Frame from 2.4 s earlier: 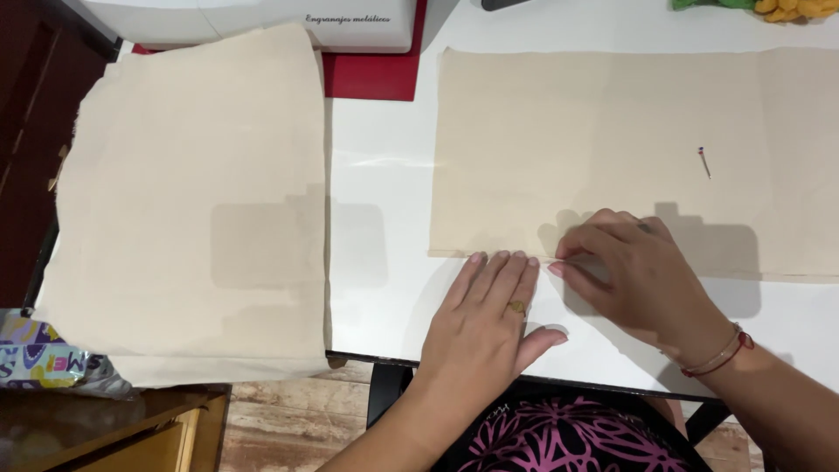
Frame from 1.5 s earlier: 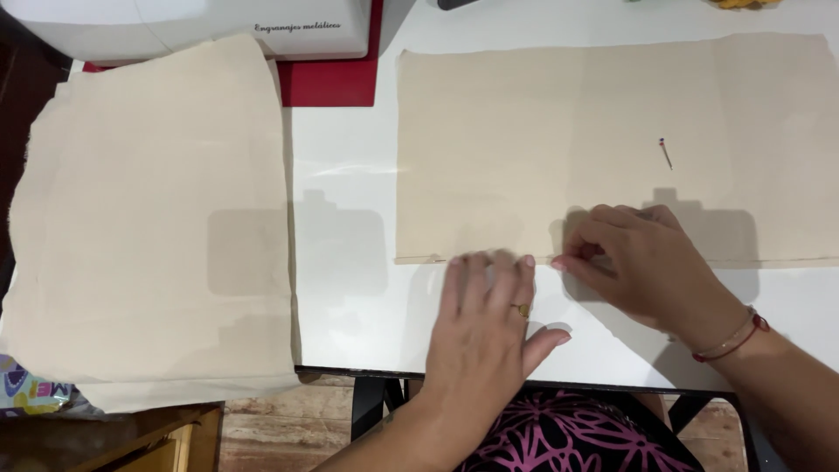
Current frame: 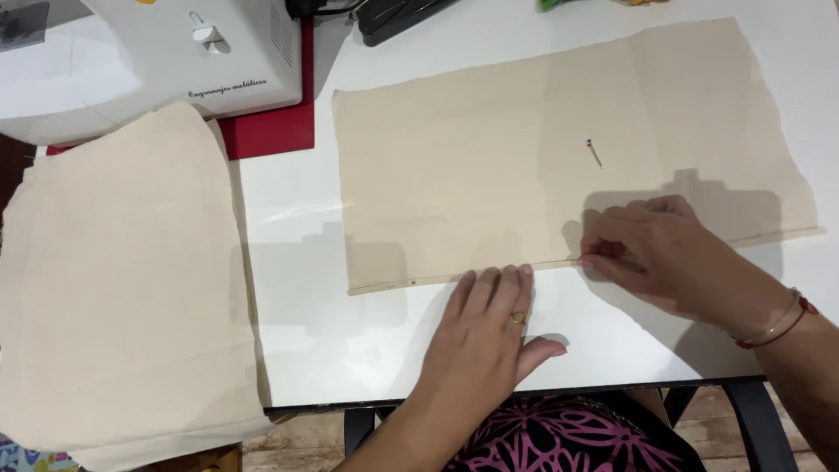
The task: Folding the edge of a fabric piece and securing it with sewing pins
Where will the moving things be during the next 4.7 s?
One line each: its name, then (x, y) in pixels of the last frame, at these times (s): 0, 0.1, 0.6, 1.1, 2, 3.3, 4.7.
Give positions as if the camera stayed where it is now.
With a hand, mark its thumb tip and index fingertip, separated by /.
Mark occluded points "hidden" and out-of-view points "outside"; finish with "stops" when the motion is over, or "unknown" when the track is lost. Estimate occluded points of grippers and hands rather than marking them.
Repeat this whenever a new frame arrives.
blue-headed sewing pin: (594, 151) (594, 151) (594, 151) (594, 151) (594, 151) (571, 152) hidden
left hand: (569, 348)/(524, 266) (557, 342)/(517, 269) (571, 336)/(539, 266) (592, 340)/(558, 260) (612, 322)/(589, 254) (629, 336)/(595, 251) (623, 317)/(589, 241)
right hand: (586, 263)/(599, 268) (584, 263)/(591, 261) (575, 257)/(594, 266) (597, 261)/(600, 265) (610, 253)/(612, 262) (570, 147)/(560, 152) (625, 238)/(613, 244)

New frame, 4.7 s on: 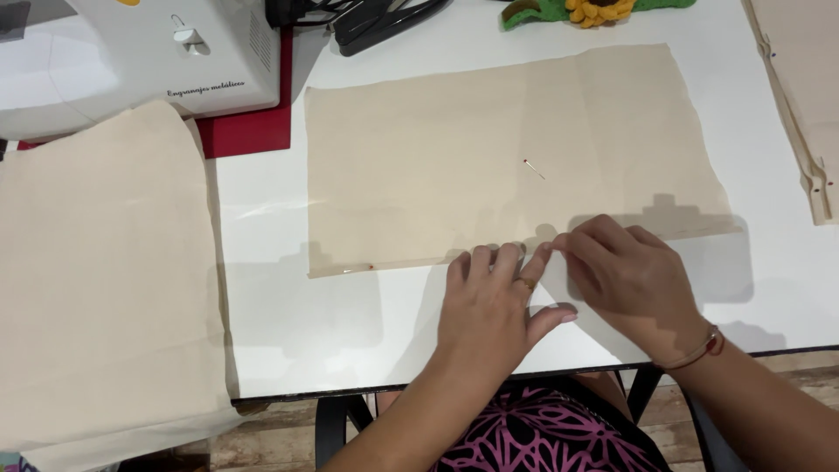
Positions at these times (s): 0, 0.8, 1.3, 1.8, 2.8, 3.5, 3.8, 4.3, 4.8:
beige fabric piece: (509, 163) (504, 162) (504, 161) (513, 166) (508, 162) (493, 163) (480, 166) (478, 166) (484, 171)
blue-headed sewing pin: hidden hidden hidden hidden (526, 250) (515, 250) (497, 253) (501, 260) (501, 260)
left hand: (574, 313)/(543, 242) (539, 323)/(516, 256) (540, 324)/(522, 268) (562, 331)/(532, 283) (537, 317)/(509, 278) (540, 312)/(519, 246) (522, 311)/(494, 249) (525, 310)/(489, 254) (585, 325)/(536, 259)
right hand: (574, 239)/(563, 244) (570, 249)/(565, 257) (573, 246)/(548, 248) (563, 237)/(549, 245) (550, 260)/(539, 248) (565, 269)/(521, 251) (568, 263)/(504, 253) (556, 264)/(536, 244) (566, 256)/(570, 256)

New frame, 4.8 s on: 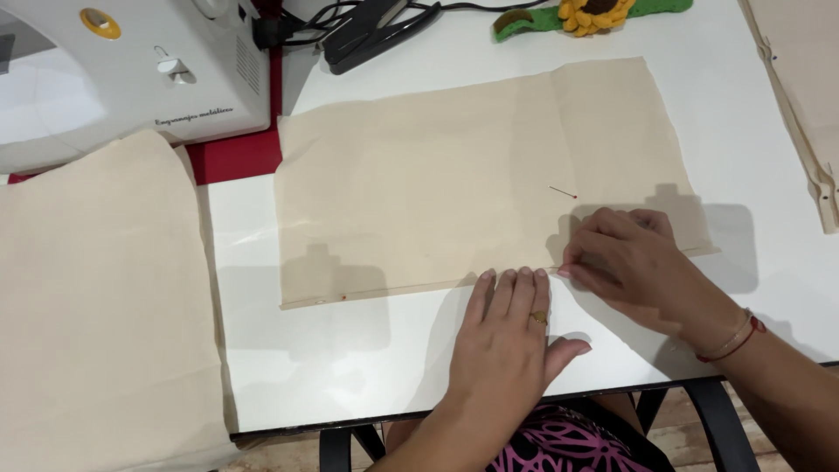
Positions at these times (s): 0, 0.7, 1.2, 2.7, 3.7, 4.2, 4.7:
left hand: (591, 341)/(539, 273) (603, 330)/(558, 267) (614, 336)/(583, 264) (675, 348)/(619, 275) (704, 338)/(664, 246) (711, 336)/(680, 243) (719, 340)/(654, 279)
right hand: (570, 267)/(574, 268) (585, 272)/(603, 268) (612, 264)/(619, 263) (669, 269)/(674, 267) (686, 255)/(700, 256) (693, 254)/(708, 259) (670, 217)/(656, 201)

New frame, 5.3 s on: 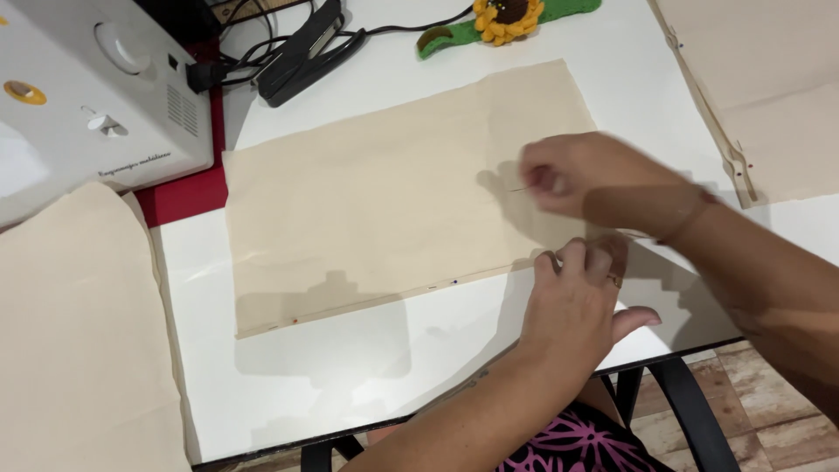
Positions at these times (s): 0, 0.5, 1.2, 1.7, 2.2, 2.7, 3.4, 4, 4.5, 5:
red-headed sewing pin: (523, 189) (633, 238) (612, 237) (611, 241) (608, 240) (604, 242) (604, 244) (600, 237) stops
left hand: (658, 316)/(591, 267) (657, 316)/(609, 237) (623, 324)/(592, 250) (618, 326)/(591, 250) (619, 325)/(589, 252) (616, 325)/(591, 252) (615, 324)/(591, 253) (623, 329)/(599, 272) (630, 328)/(578, 316) (630, 333)/(588, 304)
right hand: (539, 198)/(535, 200) (657, 245)/(645, 225) (633, 247)/(621, 237) (649, 243)/(615, 238) (652, 244)/(610, 241) (650, 243)/(609, 239) (656, 248)/(610, 238) (613, 237)/(609, 233) (612, 237)/(607, 230) (612, 244)/(600, 228)

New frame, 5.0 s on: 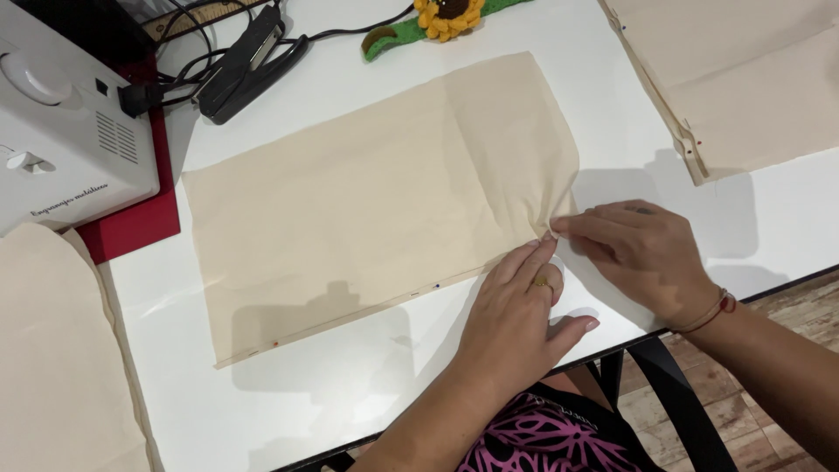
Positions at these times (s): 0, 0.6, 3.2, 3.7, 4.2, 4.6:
beige fabric piece: (391, 206) (387, 208) (724, 46) (722, 33) hidden hidden
beige fabric piece: (66, 354) (66, 354) (66, 354) (66, 354) (66, 354) outside
left hand: (594, 324)/(553, 298) (582, 315)/(552, 275) unknown
right hand: (572, 235)/(558, 220) (618, 251)/(582, 232) (831, 23)/outside (721, 93)/(737, 36) (548, 173)/(517, 148) (513, 155)/(494, 136)

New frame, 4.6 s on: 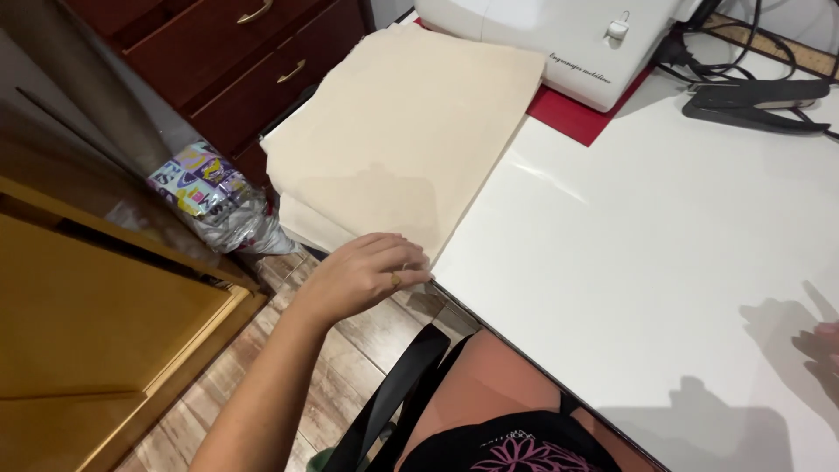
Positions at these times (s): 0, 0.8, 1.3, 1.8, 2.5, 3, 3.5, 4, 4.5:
beige fabric piece: (400, 144) (407, 148) (618, 294) (765, 322) (799, 320) (803, 303) (777, 290) (774, 286) (770, 283)
left hand: (413, 280)/(430, 275) (459, 240)/(475, 235) (836, 247)/outside (596, 265)/(629, 241) (583, 286)/(598, 283) (583, 294)/(587, 286) (584, 285)/(582, 280) (580, 276)/(568, 279) (579, 277)/(568, 280)
right hand: (811, 362)/(814, 331) (828, 373)/(806, 345) (834, 366)/outside outside unknown

